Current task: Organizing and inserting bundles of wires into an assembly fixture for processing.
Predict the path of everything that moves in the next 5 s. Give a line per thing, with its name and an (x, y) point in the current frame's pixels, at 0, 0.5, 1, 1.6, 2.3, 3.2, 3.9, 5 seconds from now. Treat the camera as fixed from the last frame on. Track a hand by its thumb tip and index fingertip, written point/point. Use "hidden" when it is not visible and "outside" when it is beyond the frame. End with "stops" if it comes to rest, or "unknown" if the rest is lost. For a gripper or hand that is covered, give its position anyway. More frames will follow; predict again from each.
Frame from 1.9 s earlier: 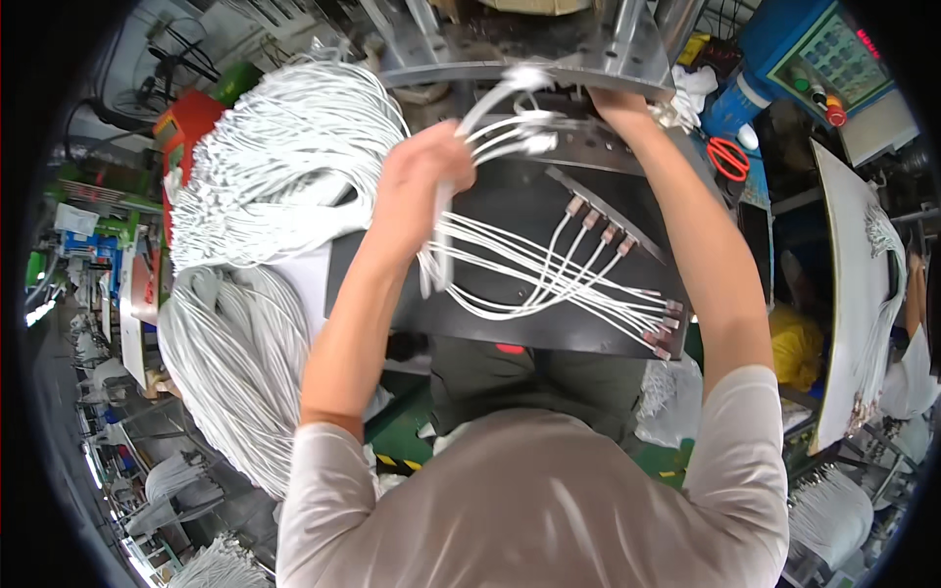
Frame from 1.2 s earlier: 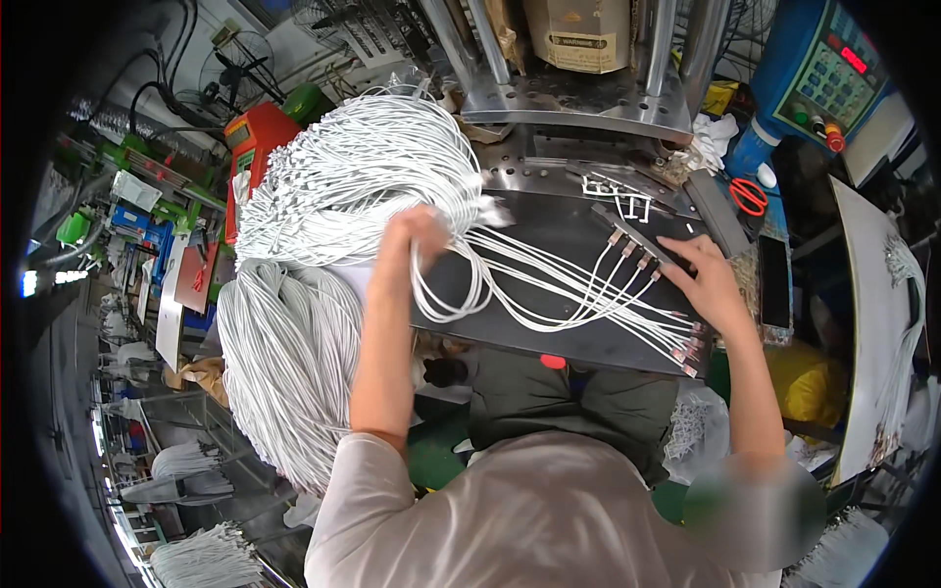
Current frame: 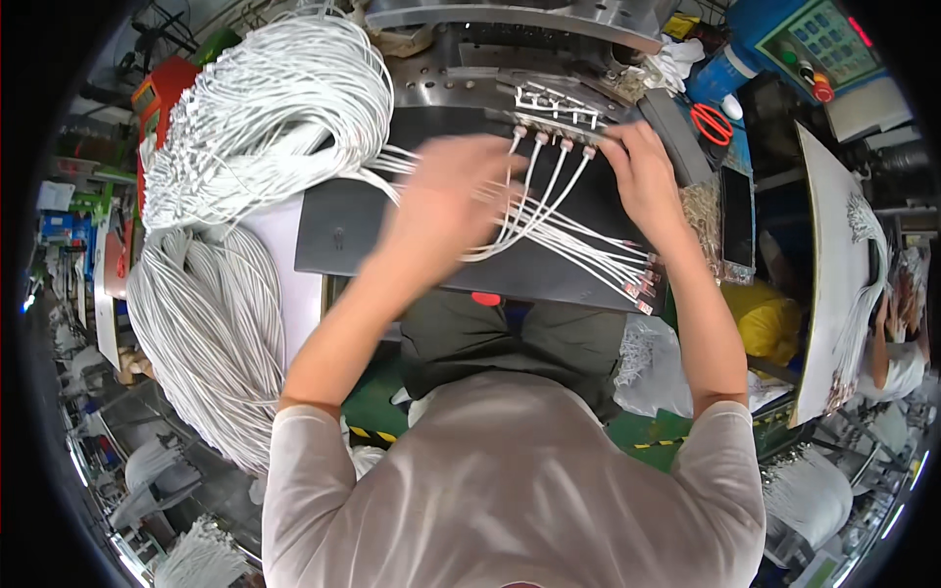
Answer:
bunch of four white cables: (500, 240) (495, 109) (488, 131) (495, 130) (479, 142) stops
metal fixture bar: (559, 129) hidden hidden hidden hidden hidden (510, 24) hidden
left hand: (480, 168)/(474, 143) (548, 107)/(527, 103) (525, 52)/(514, 55) (511, 44)/(507, 19) (396, 293)/(414, 300) (382, 288)/(404, 292) (378, 287)/(402, 291) (383, 287)/(396, 295)
right hand: (609, 141)/(613, 131) (574, 11)/(579, 3) (558, 30)/(562, 21) (537, 57)/(545, 40) (620, 336)/(613, 339) (487, 58)/(502, 23) (567, 347)/(556, 334) (600, 321)/(600, 313)

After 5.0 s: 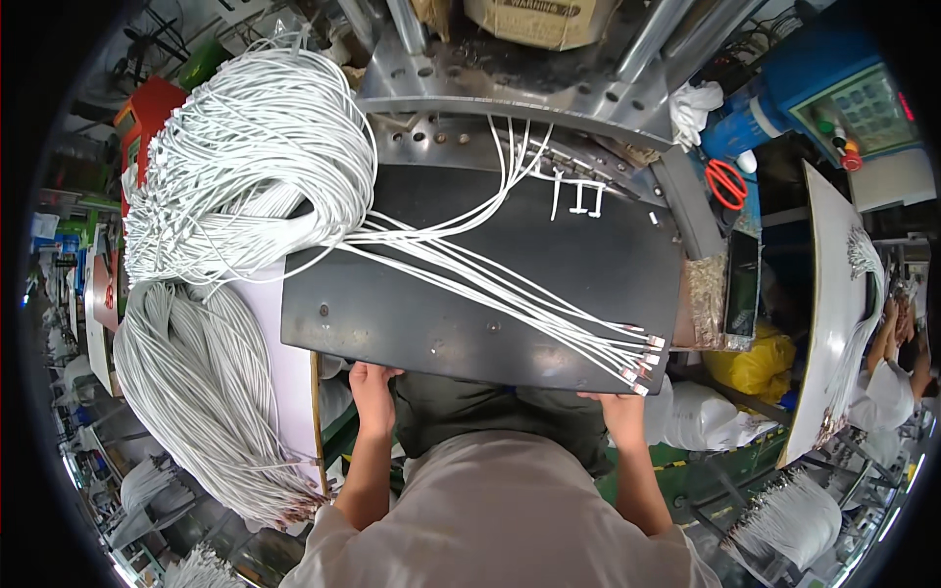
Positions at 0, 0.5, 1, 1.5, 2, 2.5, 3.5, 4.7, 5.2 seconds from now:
bunch of four white cables: (515, 284) (515, 284) (515, 284) (534, 269) (575, 269) (467, 409) (491, 334) stops
metal fixture bar: (595, 172) (595, 172) (595, 172) (595, 172) (595, 172) (595, 172) (577, 185) (588, 206) (583, 210)
white plastic sprue: (575, 193) (575, 193) (615, 216) hidden hidden hidden hidden hidden hidden
left hand: (374, 349)/(387, 357) (453, 370)/(469, 392) (558, 323)/(585, 305) (440, 235)/(438, 226) (538, 262)/(512, 261) (558, 350)/(554, 373) (567, 225)/(569, 228) (570, 241)/(562, 247) (564, 249)/(541, 257)
right hand: (595, 383)/(595, 374) (538, 422)/(526, 411) (641, 243)/(644, 233) (636, 421)/(637, 423) (623, 289)/(628, 247) (583, 323)/(581, 308) (606, 220)/(592, 197) (593, 238)/(596, 218) (592, 248)/(597, 225)

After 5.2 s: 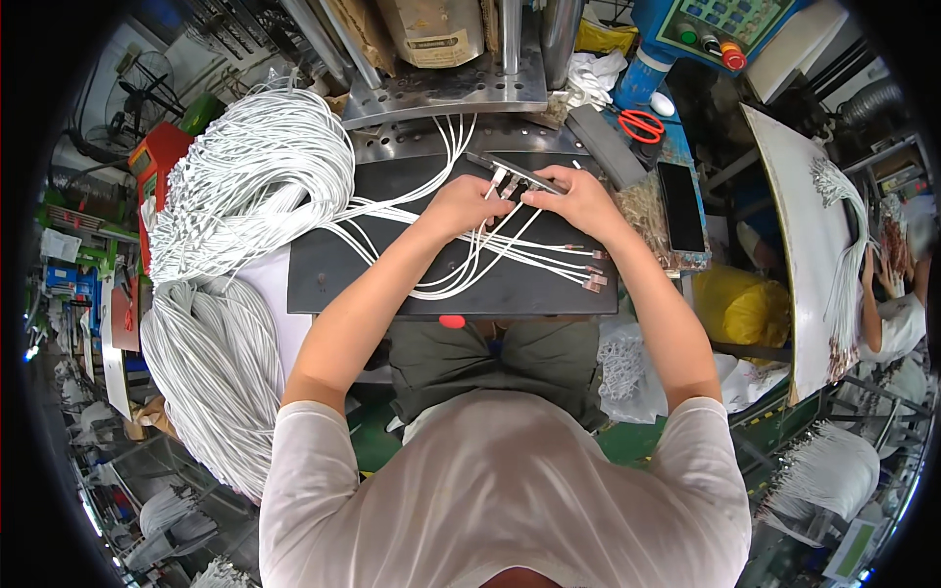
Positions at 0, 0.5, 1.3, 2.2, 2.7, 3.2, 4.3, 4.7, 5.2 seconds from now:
bunch of four white cables: (426, 187) (426, 187) (426, 187) (408, 173) (231, 196) hidden hidden hidden hidden
bunch of four white cables: (459, 281) (457, 278) (458, 290) (444, 295) (444, 295) (451, 282) (443, 184) stops
metal fixture bar: hidden hidden hidden hidden (483, 113) (512, 146) stops
metal fixture bar: (518, 172) (529, 168) (506, 182) (525, 192) (525, 192) (514, 187) hidden hidden hidden
white plastic sprue: hidden hidden hidden hidden (468, 98) (506, 161) stops
left hand: (509, 206)/(493, 217) (492, 184)/(488, 196) (477, 184)/(464, 189) (453, 122)/(470, 139) (209, 188)/(216, 207) (508, 263)/(505, 251) (454, 113)/(450, 100) (444, 102)/(438, 74) (442, 109)/(436, 89)
right hand: (527, 197)/(534, 183) (531, 195)/(537, 182) (539, 191)/(543, 177) (501, 50)/(509, 54) (495, 76)/(504, 74) (556, 196)/(554, 184) (482, 78)/(486, 62) (448, 110)/(456, 77) (490, 110)/(495, 90)

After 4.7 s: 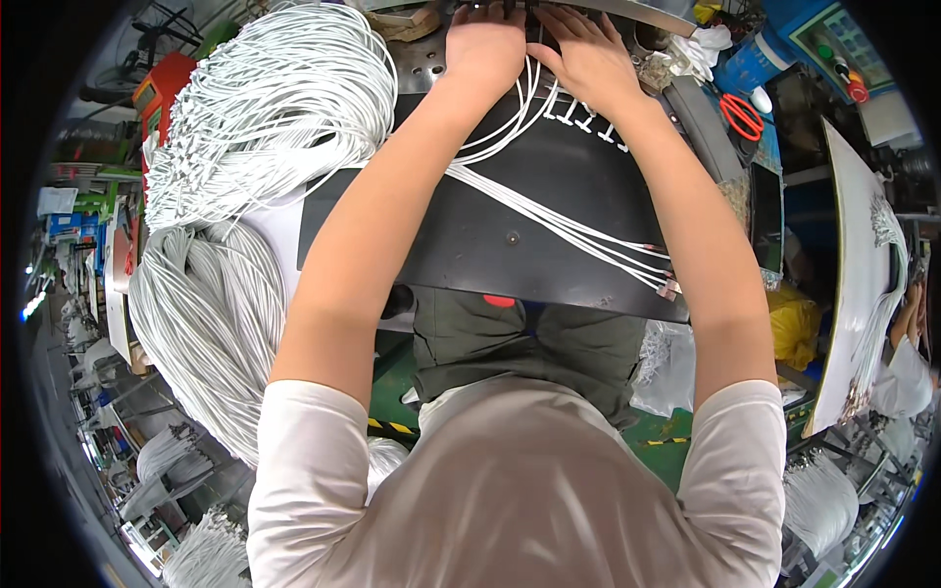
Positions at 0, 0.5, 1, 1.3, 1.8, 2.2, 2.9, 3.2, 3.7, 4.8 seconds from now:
bunch of four white cables: (537, 212) (537, 212) (537, 212) (537, 212) (537, 212) (537, 212) (523, 194) (553, 182) (560, 165) (503, 237)
left hand: (518, 34)/(514, 1) (521, 41)/(515, 16) (391, 280)/(408, 286) (396, 286)/(408, 292) (405, 283)/(418, 292) (502, 326)/(504, 334) (439, 156)/(454, 145) (544, 176)/(538, 169) (527, 189)/(516, 170) (583, 158)/(591, 171)
right hand: (529, 43)/(541, 6) (578, 54)/(585, 32) (615, 329)/(608, 327) (620, 317)/(608, 314) (621, 318)/(612, 313) (567, 341)/(555, 344) (695, 364)/(693, 366) (680, 358)/(682, 351) (637, 201)/(640, 174) (616, 132)/(615, 103)

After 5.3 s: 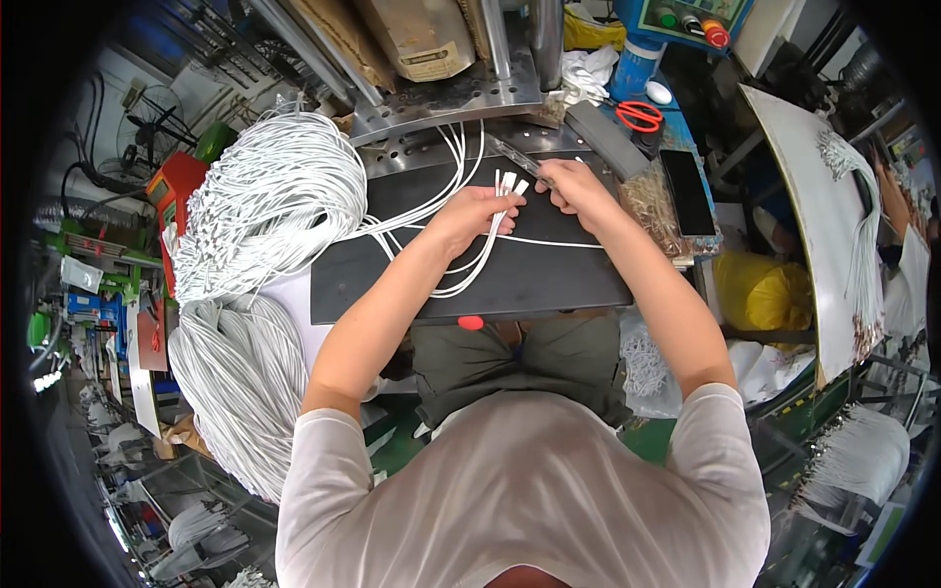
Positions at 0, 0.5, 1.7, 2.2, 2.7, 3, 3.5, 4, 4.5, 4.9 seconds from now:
bunch of four white cables: (438, 198) (438, 198) (438, 198) (438, 198) (438, 198) (438, 198) (438, 198) (446, 187) (386, 169) hidden
bunch of four white cables: (470, 273) (471, 272) (479, 269) (480, 274) (467, 271) (472, 280) (476, 282) (466, 293) stops
metal fixture bar: (519, 159) (522, 168) (529, 172) (532, 180) (532, 172) (526, 182) (526, 185) (517, 199) stops
metal fixture bar: hidden hidden hidden hidden hidden hidden hidden (451, 89) (451, 113) (450, 133)
white plastic sprue: hidden hidden hidden hidden hidden hidden hidden hidden (453, 120) (474, 144)
left hand: (514, 194)/(521, 204) (520, 195)/(522, 206) (517, 196)/(515, 202) (520, 200)/(518, 208) (494, 193)/(493, 205) (498, 202)/(497, 214) (502, 204)/(500, 215) (449, 122)/(460, 133) (399, 142)/(414, 150) (293, 202)/(298, 221)
right hand: (544, 177)/(531, 175) (542, 179)/(533, 172) (539, 197)/(543, 185) (538, 207)/(542, 188) (539, 196)/(546, 180) (539, 208)/(542, 192) (539, 209)/(542, 193) (504, 93)/(511, 78) (485, 61)/(492, 57) (495, 128)/(501, 108)

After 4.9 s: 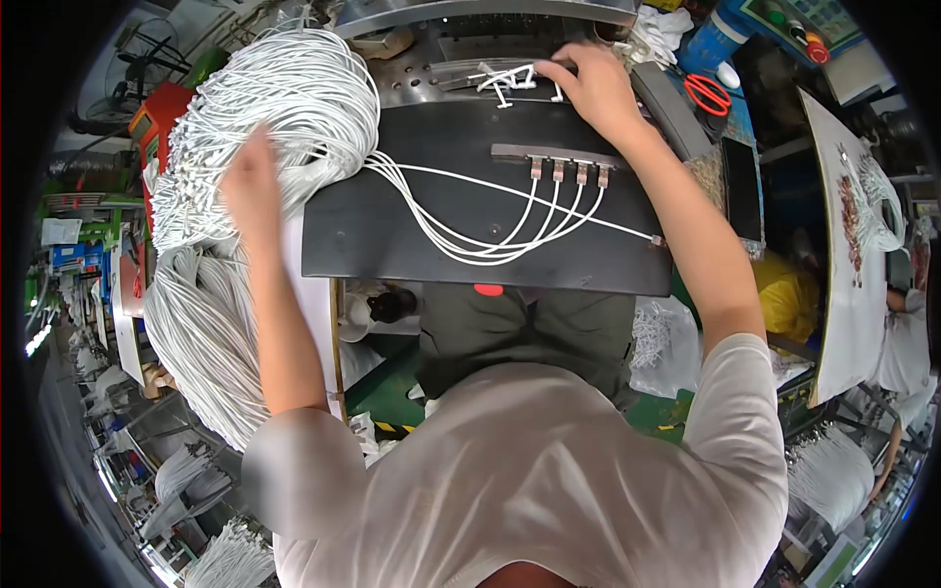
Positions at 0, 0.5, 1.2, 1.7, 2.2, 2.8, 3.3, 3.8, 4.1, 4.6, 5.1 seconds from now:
bunch of four white cables: (485, 254) (492, 245) (480, 142) (482, 138) (484, 142) (471, 146) stops
metal fixture bar: (556, 154) (552, 145) (501, 29) hidden hidden (490, 14) (490, 14) hidden hidden hidden hidden
metal fixture bar: (493, 66) (548, 99) (548, 99) (548, 99) (548, 99) (548, 99) (548, 99) (548, 99) (548, 99) (548, 99) hidden
white plastic sprue: (518, 82) (552, 124) stops
left hand: (286, 135)/(291, 157) (557, 233)/(560, 212) (539, 125)/(515, 132) (496, 42)/(489, 30) (485, 43)/(479, 15) (472, 151)/(467, 122) (370, 270)/(387, 277) (391, 281)/(398, 286) (398, 279)/(404, 283) (421, 282)/(438, 289) (310, 98)/(247, 121)
right hand: (545, 68)/(554, 48) (607, 164)/(595, 137) (553, 14)/(554, 5) (536, 17)/(538, 2) (504, 44)/(513, 17) (631, 122)/(632, 97) (606, 292)/(598, 293) (613, 297)/(607, 294) (612, 293)/(605, 295) (570, 311)/(563, 315) (568, 150)/(559, 128)

